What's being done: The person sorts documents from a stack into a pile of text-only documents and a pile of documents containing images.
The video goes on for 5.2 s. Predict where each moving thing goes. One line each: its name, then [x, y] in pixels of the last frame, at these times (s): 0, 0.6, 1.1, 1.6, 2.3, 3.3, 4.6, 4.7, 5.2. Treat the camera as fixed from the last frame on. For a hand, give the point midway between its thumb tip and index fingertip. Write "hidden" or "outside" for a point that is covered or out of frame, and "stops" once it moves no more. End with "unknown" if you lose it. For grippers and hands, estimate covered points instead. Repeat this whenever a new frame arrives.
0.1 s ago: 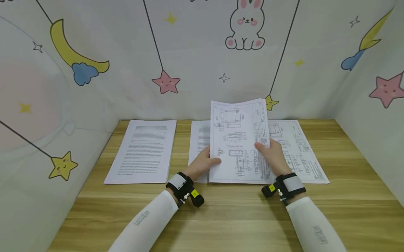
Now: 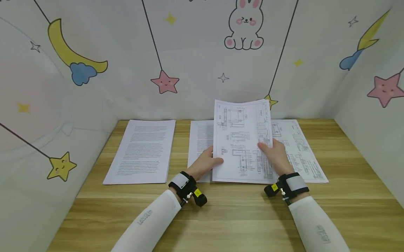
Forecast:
technical drawing sheets: [243, 141] [259, 142] [272, 143] [281, 145] [279, 148] [282, 149] stops
left hand: [220, 153] [234, 153] [247, 159] [255, 159] [257, 163] [249, 158] [211, 145] [207, 145] [181, 144]
right hand: [254, 140] [271, 140] [284, 141] [293, 142] [295, 145] [284, 148] [233, 142] [230, 142] [215, 146]

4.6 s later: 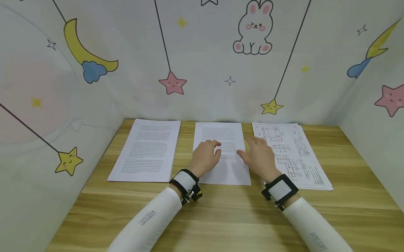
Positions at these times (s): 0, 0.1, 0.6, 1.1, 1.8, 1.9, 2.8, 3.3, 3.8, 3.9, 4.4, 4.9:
text-only printed sheets: [148, 149] [148, 149] [148, 149] [148, 149] [148, 149] [148, 149] [150, 150] [157, 150] stops
left hand: [216, 147] [212, 147] [186, 145] [159, 144] [134, 152] [133, 153] [136, 155] [140, 152] [135, 146] [133, 146] [132, 149] [135, 152]
right hand: [237, 145] [234, 145] [220, 148] [208, 150] [195, 156] [193, 157] [180, 168] [167, 177] stops

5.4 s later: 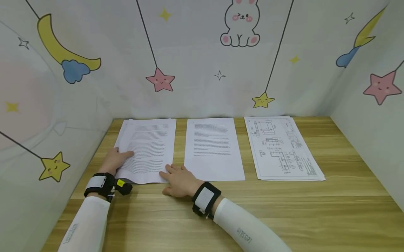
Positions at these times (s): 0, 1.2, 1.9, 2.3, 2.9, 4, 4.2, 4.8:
text-only printed sheets: [147, 150] [156, 140] [188, 136] [202, 138] [211, 142] [212, 148] stops
left hand: [127, 150] [136, 139] [167, 136] [180, 140] [190, 147] [189, 150] [188, 151] [187, 155]

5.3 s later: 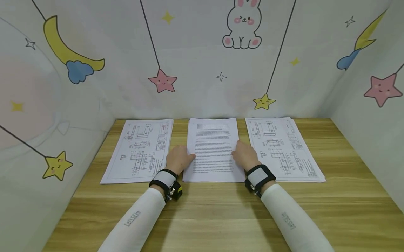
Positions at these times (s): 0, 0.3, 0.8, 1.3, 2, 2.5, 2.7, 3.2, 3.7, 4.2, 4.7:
technical drawing sheet with red stamp: [140, 150] [140, 150] [140, 150] [140, 150] [140, 150] [140, 150] [140, 150] [140, 150] [141, 150] [144, 151] [151, 151]
left hand: [188, 156] [187, 157] [185, 150] [174, 143] [150, 144] [135, 149] [134, 150] [132, 150] [135, 151] [141, 152] [140, 150]
right hand: [232, 149] [231, 151] [228, 148] [222, 142] [212, 142] [205, 145] [201, 147] [190, 152] [170, 170] [164, 176] [164, 178]

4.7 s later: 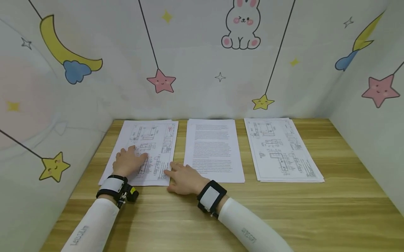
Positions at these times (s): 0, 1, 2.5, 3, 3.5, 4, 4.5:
technical drawing sheet with red stamp: [150, 152] [149, 152] [147, 149] [145, 151] [142, 142] [150, 134] [174, 132]
left hand: [138, 150] [129, 146] [129, 144] [126, 148] [119, 145] [128, 139] [150, 138]

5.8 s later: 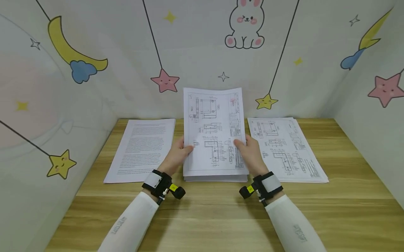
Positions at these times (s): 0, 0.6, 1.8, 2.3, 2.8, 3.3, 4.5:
technical drawing sheet with red stamp: [215, 132] [235, 134] [265, 139] [274, 142] [280, 146] [280, 147] [283, 149]
left hand: [190, 140] [210, 144] [239, 151] [250, 159] [255, 168] [254, 171] [232, 145]
right hand: [231, 137] [250, 139] [283, 140] [293, 142] [298, 146] [297, 150] [280, 143]

